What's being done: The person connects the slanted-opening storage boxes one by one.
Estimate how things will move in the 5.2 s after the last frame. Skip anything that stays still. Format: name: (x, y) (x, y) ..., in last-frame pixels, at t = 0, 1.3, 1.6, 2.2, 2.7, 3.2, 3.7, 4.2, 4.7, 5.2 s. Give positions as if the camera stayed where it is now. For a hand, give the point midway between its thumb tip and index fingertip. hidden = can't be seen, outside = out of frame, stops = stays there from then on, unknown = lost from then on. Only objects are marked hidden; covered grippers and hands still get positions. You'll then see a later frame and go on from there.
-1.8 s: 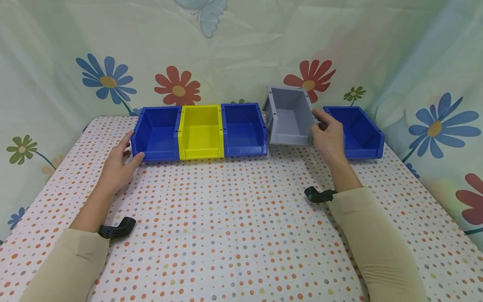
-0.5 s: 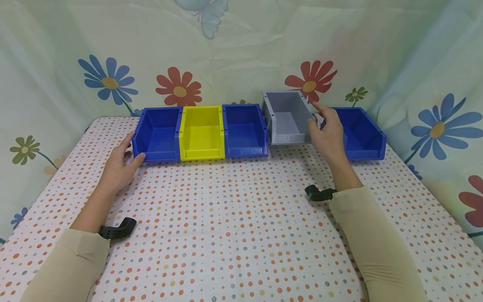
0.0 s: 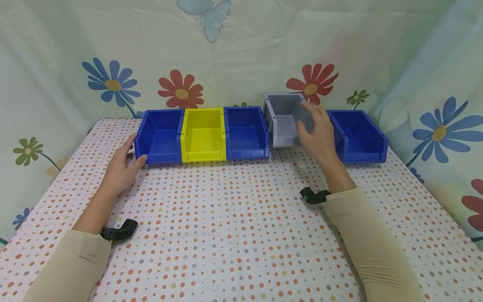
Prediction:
gray storage box: (288, 121) (290, 119) (290, 120) (289, 123) (288, 125) (288, 126) (288, 128) (287, 130) stops
right hand: (311, 112) (281, 125) (280, 126) (279, 128) (279, 129) (279, 130) (278, 132) (278, 133) (278, 135) (276, 136)

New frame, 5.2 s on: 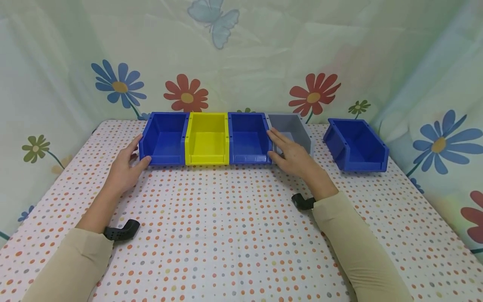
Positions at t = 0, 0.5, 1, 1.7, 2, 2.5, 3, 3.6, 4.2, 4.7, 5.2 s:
right hand: (279, 142) (280, 140) (292, 132) (314, 130) (323, 129) (336, 129) (353, 129) (376, 130) (394, 139) (394, 145) (393, 144)

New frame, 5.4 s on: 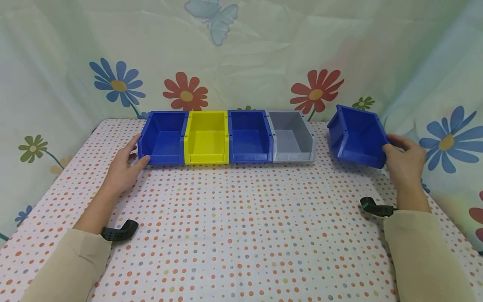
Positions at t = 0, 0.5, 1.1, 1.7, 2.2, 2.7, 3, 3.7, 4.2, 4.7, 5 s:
blue storage box: (358, 138) (355, 131) (346, 124) (341, 124) (338, 124) stops
right hand: (398, 140) (393, 135) (382, 128) (378, 128) (376, 124) (374, 121) (374, 121) (363, 117) (348, 119) (329, 127) (330, 127)

